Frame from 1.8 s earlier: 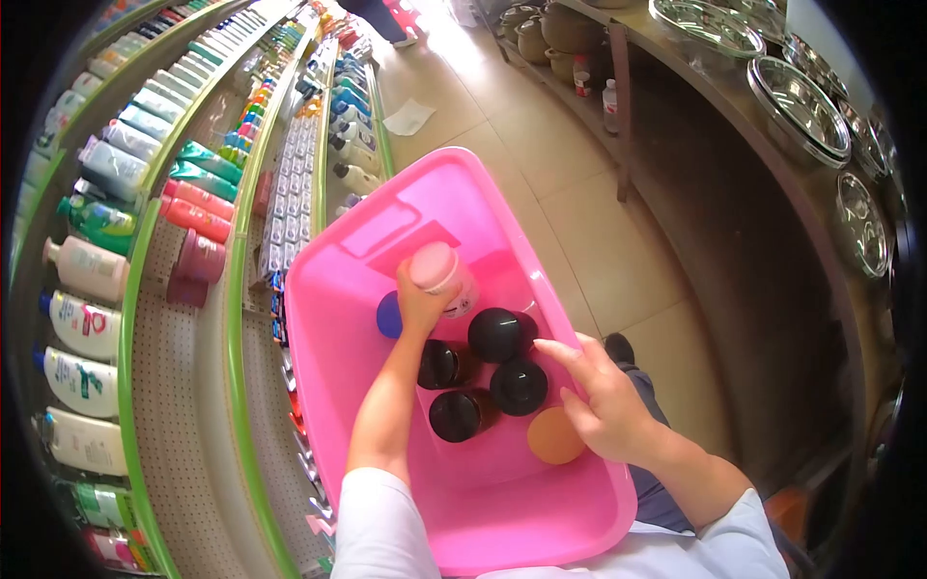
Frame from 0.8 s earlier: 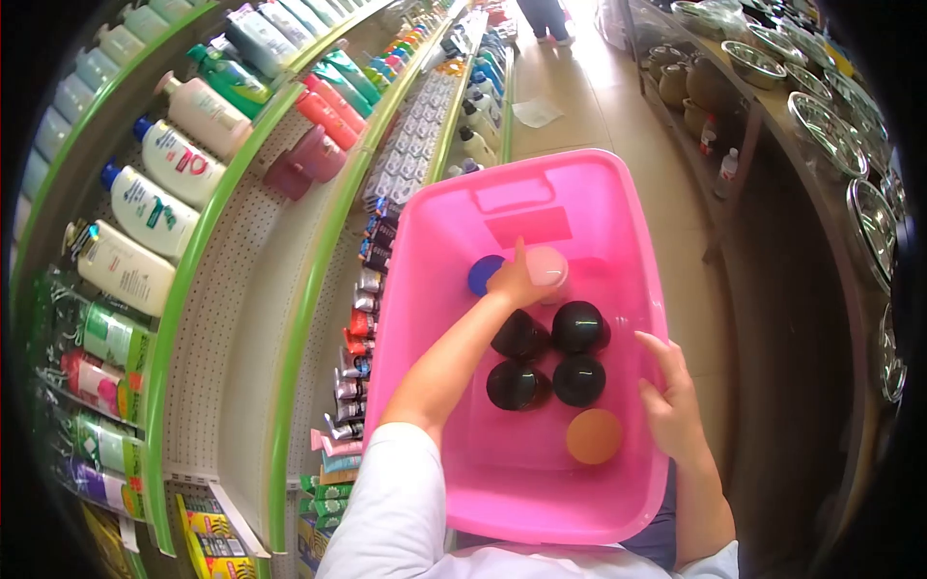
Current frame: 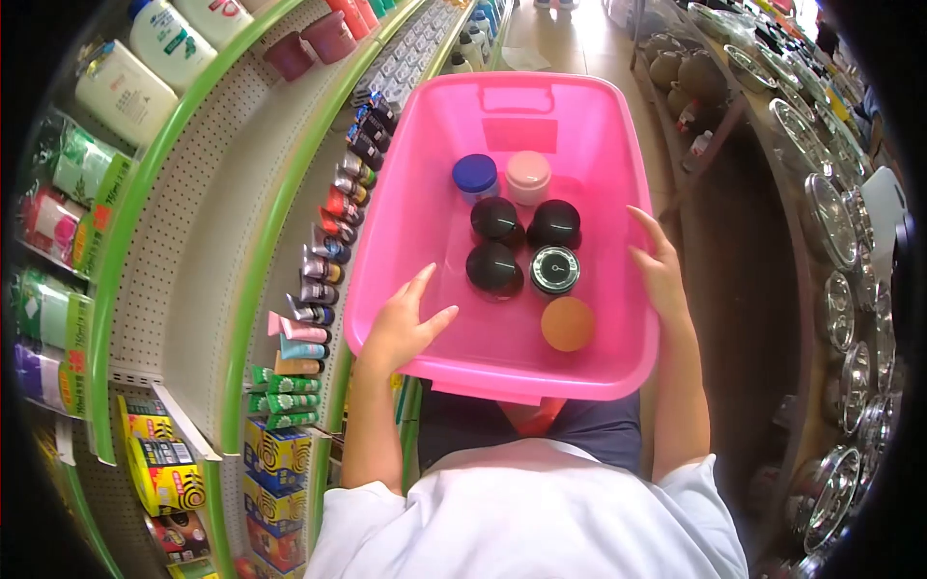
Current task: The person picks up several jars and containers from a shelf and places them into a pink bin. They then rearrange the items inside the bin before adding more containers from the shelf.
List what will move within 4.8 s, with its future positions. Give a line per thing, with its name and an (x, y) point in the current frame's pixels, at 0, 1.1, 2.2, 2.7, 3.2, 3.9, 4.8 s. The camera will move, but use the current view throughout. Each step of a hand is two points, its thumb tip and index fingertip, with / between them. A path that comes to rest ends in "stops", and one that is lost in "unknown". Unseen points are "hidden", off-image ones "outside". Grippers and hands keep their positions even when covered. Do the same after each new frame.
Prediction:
pink plastic bin: (507, 239) (501, 239) (505, 236) (504, 236) (503, 236) (493, 232) (509, 207)
left hand: (453, 313)/(431, 264) (455, 316)/(434, 268) (457, 317)/(436, 269) (457, 317)/(437, 268) (457, 318)/(437, 268) (457, 318)/(436, 270) (323, 77)/(300, 64)
right hand: (633, 251)/(628, 207) (578, 266)/(567, 254) (571, 264)/(558, 253) (576, 263)/(557, 253) (578, 262)/(557, 252) (590, 197)/(586, 157) (623, 224)/(626, 194)

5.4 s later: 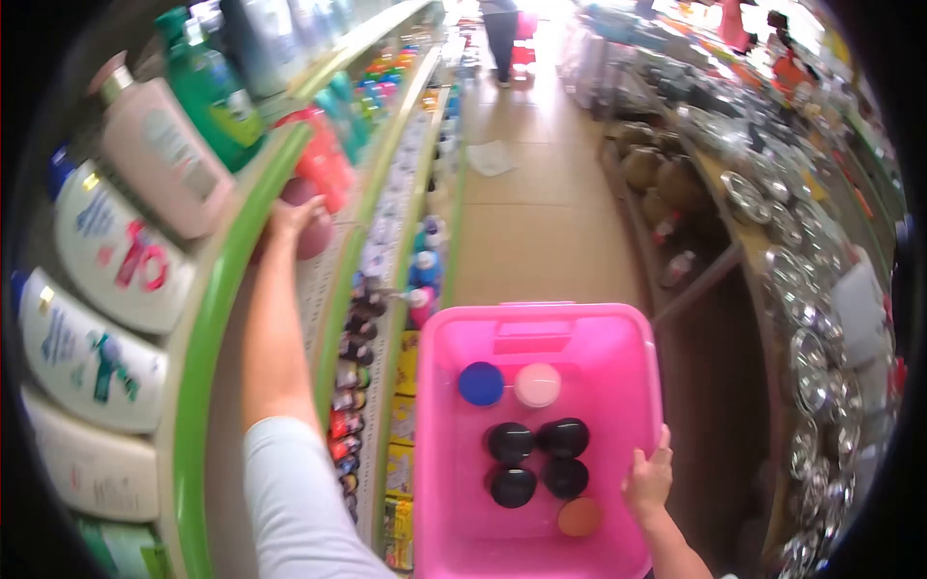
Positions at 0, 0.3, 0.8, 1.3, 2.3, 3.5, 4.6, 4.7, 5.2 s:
pink plastic bin: (536, 446) (551, 430) (559, 438) (563, 450) (540, 457) (541, 457) (537, 429) stops
mauve jar: (306, 220) (299, 222) (277, 257) (340, 384) (501, 499) (536, 527) stops
left hand: (321, 197)/(281, 190) (303, 200)/(265, 184) (266, 251)/(231, 262) (344, 408)/(289, 388) (508, 530)/(517, 483) (527, 532)/(557, 509) (272, 220)/(234, 203) (271, 217)/(237, 202) (240, 244)/(208, 246)

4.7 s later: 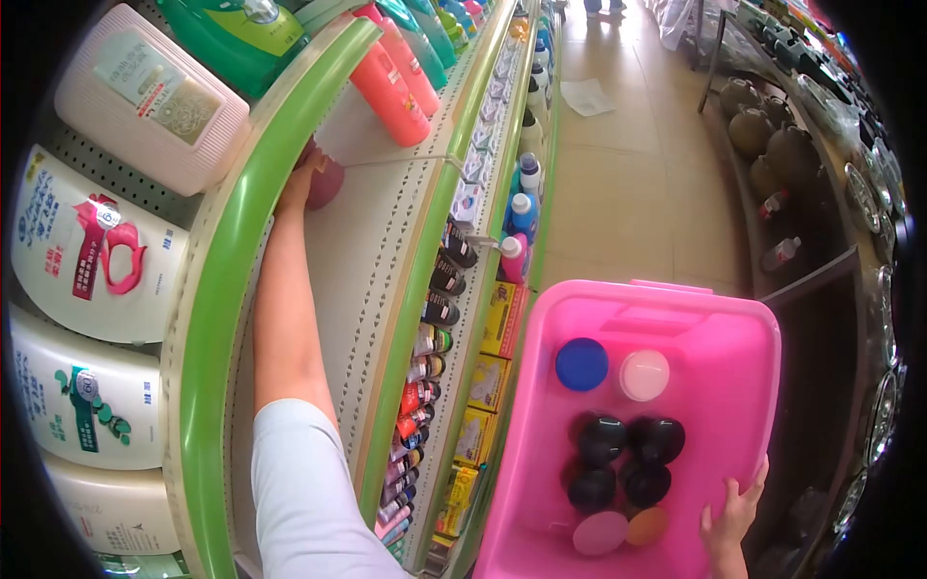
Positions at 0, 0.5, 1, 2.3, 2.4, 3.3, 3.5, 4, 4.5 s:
pink plastic bin: (637, 434) (632, 435) (640, 470) (659, 487) (658, 489) (667, 474) (664, 473) (653, 479) (654, 503)
mauve jar: (322, 177) (308, 203) (285, 320) (573, 532) (573, 529) (559, 525) (556, 524) (553, 529) (548, 548)
left hand: (329, 152)/(285, 137) (289, 188)/(250, 194) (276, 324)/(234, 320) (572, 550)/(558, 511) (578, 550)/(555, 508) (560, 543)/(568, 494) (562, 545)/(568, 490) (565, 551)/(555, 496) outside/(493, 575)

